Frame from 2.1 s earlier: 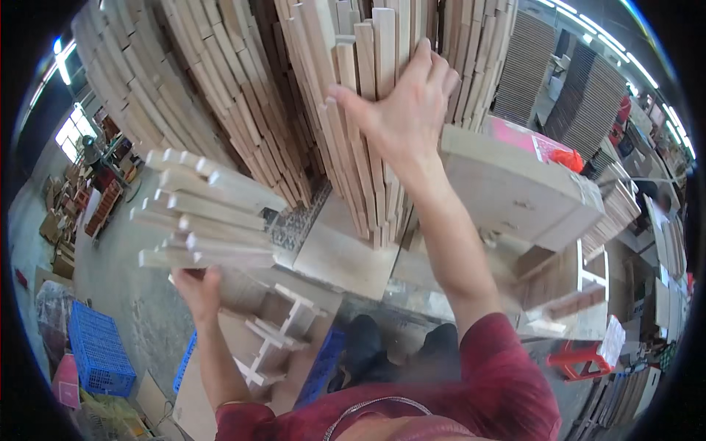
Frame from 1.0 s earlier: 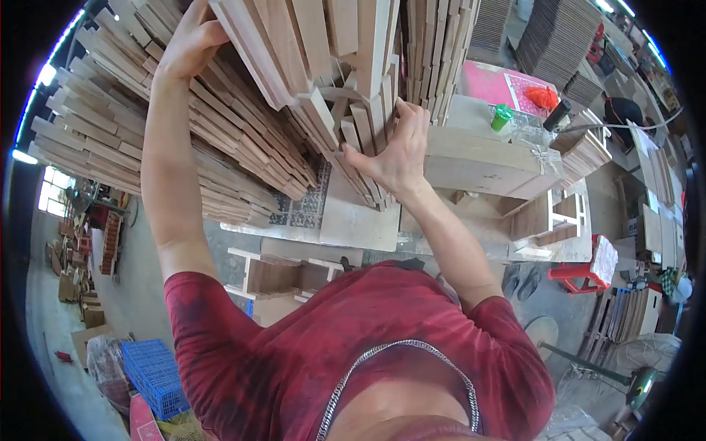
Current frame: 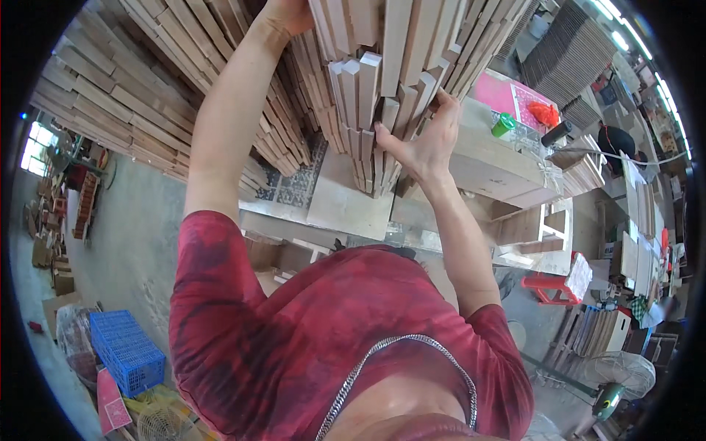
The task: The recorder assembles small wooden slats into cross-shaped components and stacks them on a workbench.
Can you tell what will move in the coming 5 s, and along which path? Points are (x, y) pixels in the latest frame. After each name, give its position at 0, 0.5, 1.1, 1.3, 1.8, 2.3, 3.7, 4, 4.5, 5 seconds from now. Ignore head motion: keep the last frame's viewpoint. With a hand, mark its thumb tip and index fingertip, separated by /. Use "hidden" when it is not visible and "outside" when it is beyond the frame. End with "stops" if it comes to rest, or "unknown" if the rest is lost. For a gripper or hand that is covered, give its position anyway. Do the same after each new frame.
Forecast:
nested stack of wooden cross stands: (386, 50) (317, 19) (258, 3) (266, 19) (243, 31) (372, 52) (392, 29) (376, 30) (303, 11) (273, 29)
left hand: outside outside outside (289, 9)/(326, 18) (232, 40)/(254, 45) (313, 4)/(339, 8) (340, 51)/outside (386, 68)/(335, 9) (319, 53)/(292, 22) (275, 67)/(260, 38)
right hand: (382, 125)/(435, 92) (377, 127)/(430, 92) (370, 132)/(427, 91) (363, 132)/(423, 94) (361, 139)/(414, 91) (382, 134)/(435, 88) (407, 68)/(454, 5) (423, 36)/outside (416, 17)/outside (453, 124)/(497, 74)

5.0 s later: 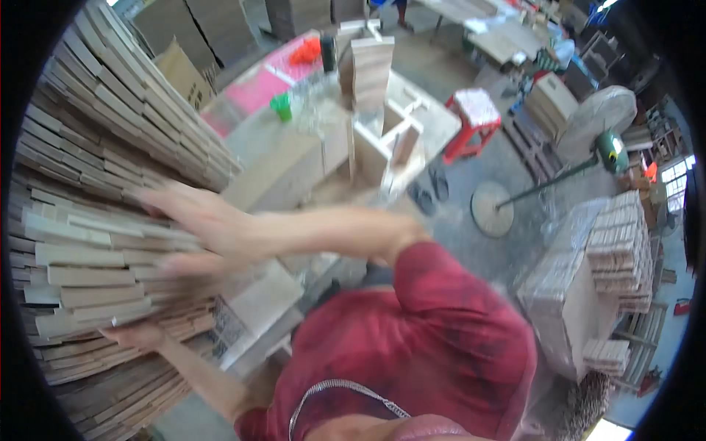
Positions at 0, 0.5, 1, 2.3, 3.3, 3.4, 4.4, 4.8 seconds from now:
nested stack of wooden cross stands: (94, 270) (92, 302) hidden hidden hidden hidden hidden hidden
H-shaped wooden slat piece: hidden hidden hidden (265, 366) (368, 259) (367, 261) (352, 259) (330, 231)
H-shaped wooden slat piece: hidden hidden (402, 110) (375, 246) (363, 260) (362, 262) (351, 259) (332, 230)
left hand: (111, 333)/(91, 314) (283, 325)/(285, 325) (297, 326)/(293, 324) (286, 363)/(288, 361) (369, 270)/(371, 273) (368, 271)/(371, 274) (351, 266)/(348, 260) (316, 247)/(324, 243)
right hand: (169, 274)/(147, 194) (444, 142)/(444, 137) (414, 133)/(408, 126) (384, 243)/(376, 245) (378, 264)/(370, 260) (378, 265)/(370, 261) (351, 259)/(353, 261) (351, 238)/(352, 231)

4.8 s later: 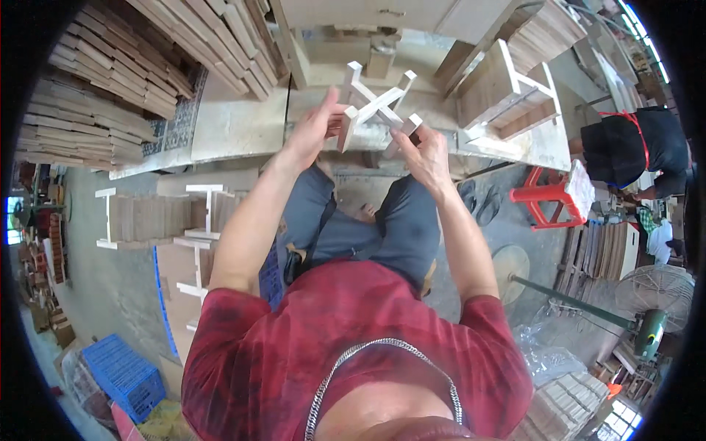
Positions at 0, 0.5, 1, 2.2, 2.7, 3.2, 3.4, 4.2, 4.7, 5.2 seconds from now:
H-shaped wooden slat piece: (378, 104) (380, 51) (381, 50) (379, 47) (384, 50) (370, 48) (355, 63) (221, 135) (259, 145) (284, 162)
H-shaped wooden slat piece: (381, 105) (391, 52) (394, 51) (391, 48) (395, 51) (374, 52) (359, 67) (224, 132) (261, 146) (286, 165)
left hand: (346, 103)/(357, 112) (371, 60)/(361, 58) (370, 57)/(359, 54) (371, 53)/(363, 48) (368, 55)/(357, 56) (359, 55)/(352, 49) (344, 73)/(332, 73) (215, 172)/(212, 166) (251, 194)/(236, 177) (268, 184)/(284, 198)
right hand: (393, 133)/(399, 131) (397, 63)/(412, 70) (396, 63)/(415, 69) (397, 62)/(411, 67) (400, 63)/(407, 68) (388, 64)/(398, 67) (376, 96)/(386, 98) (310, 114)/(287, 103) (273, 177)/(272, 153) (296, 185)/(294, 167)

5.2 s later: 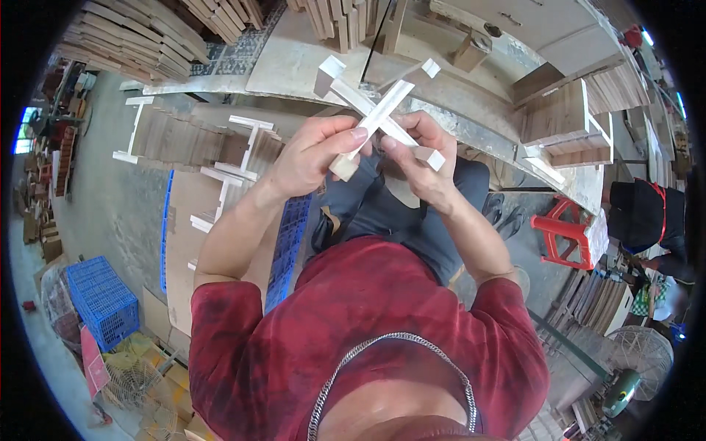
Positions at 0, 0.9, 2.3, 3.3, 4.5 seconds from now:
H-shaped wooden slat piece: (378, 115) (378, 120) (470, 98) (481, 45) (269, 51)
H-shaped wooden slat piece: (381, 118) (379, 121) (475, 107) (488, 49) (282, 48)
left hand: (359, 131)/(365, 152) (363, 127)/(368, 150) (462, 103)/(449, 109) (464, 43)/(454, 37) (223, 239)/(203, 232)
right hand: (383, 142)/(386, 123) (385, 142)/(391, 130) (473, 133)/(478, 130) (484, 66)/(490, 72) (290, 44)/(306, 40)

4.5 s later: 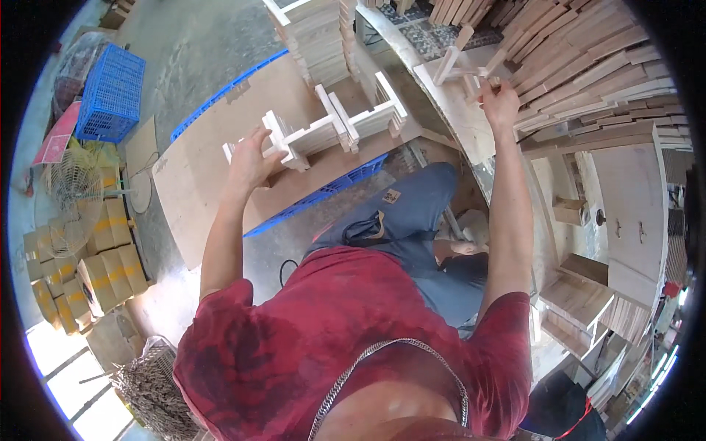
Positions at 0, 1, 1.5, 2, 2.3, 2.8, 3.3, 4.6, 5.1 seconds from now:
H-shaped wooden slat piece: (256, 149) (298, 100) (516, 337) (517, 304) (521, 292) (528, 292) (547, 265) (474, 59) (473, 69)
H-shaped wooden slat piece: hidden (589, 337) (521, 303) (503, 275) (507, 273) (515, 275) (532, 251) (478, 66) (476, 74)
left hand: (282, 154)/(269, 131) (282, 108)/(273, 106) (448, 278)/(461, 269) (482, 274)/(479, 267) (484, 264)/(475, 259) (490, 266)/(498, 256) (505, 237)/(517, 225) (433, 73)/(440, 64) (446, 87)/(442, 70)
right hand: (480, 78)/(489, 86) (580, 340)/(589, 339) (496, 302)/(504, 293) (471, 283)/(482, 271) (475, 278)/(483, 268) (494, 265)/(489, 258) (543, 278)/(527, 259) (488, 85)/(492, 81) (459, 103)/(478, 106)

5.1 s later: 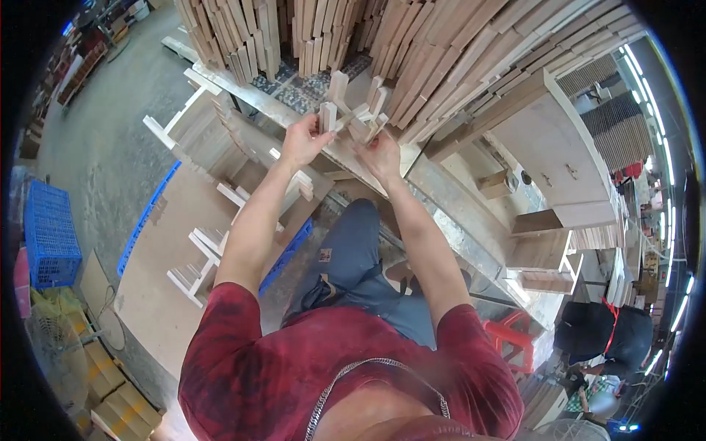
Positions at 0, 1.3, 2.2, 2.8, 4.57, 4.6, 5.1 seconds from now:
H-shaped wooden slat piece: hidden (215, 245) (261, 194) (443, 285) (471, 236) stops
H-shaped wooden slat piece: hidden (574, 269) (461, 267) (434, 274) (471, 240) (470, 240) (471, 249)
left hand: (337, 136)/(328, 121) (231, 232)/(222, 232) (269, 232)/(273, 224) (425, 291)/(424, 284) (447, 234)/(468, 229) (446, 231)/(468, 222) (439, 243)/(464, 223)
right hand: (355, 145)/(374, 138) (569, 275)/(576, 273) (453, 279)/(456, 279) (429, 294)/(434, 281) (480, 265)/(484, 263) (480, 264)/(484, 262) (491, 263)/(484, 263)

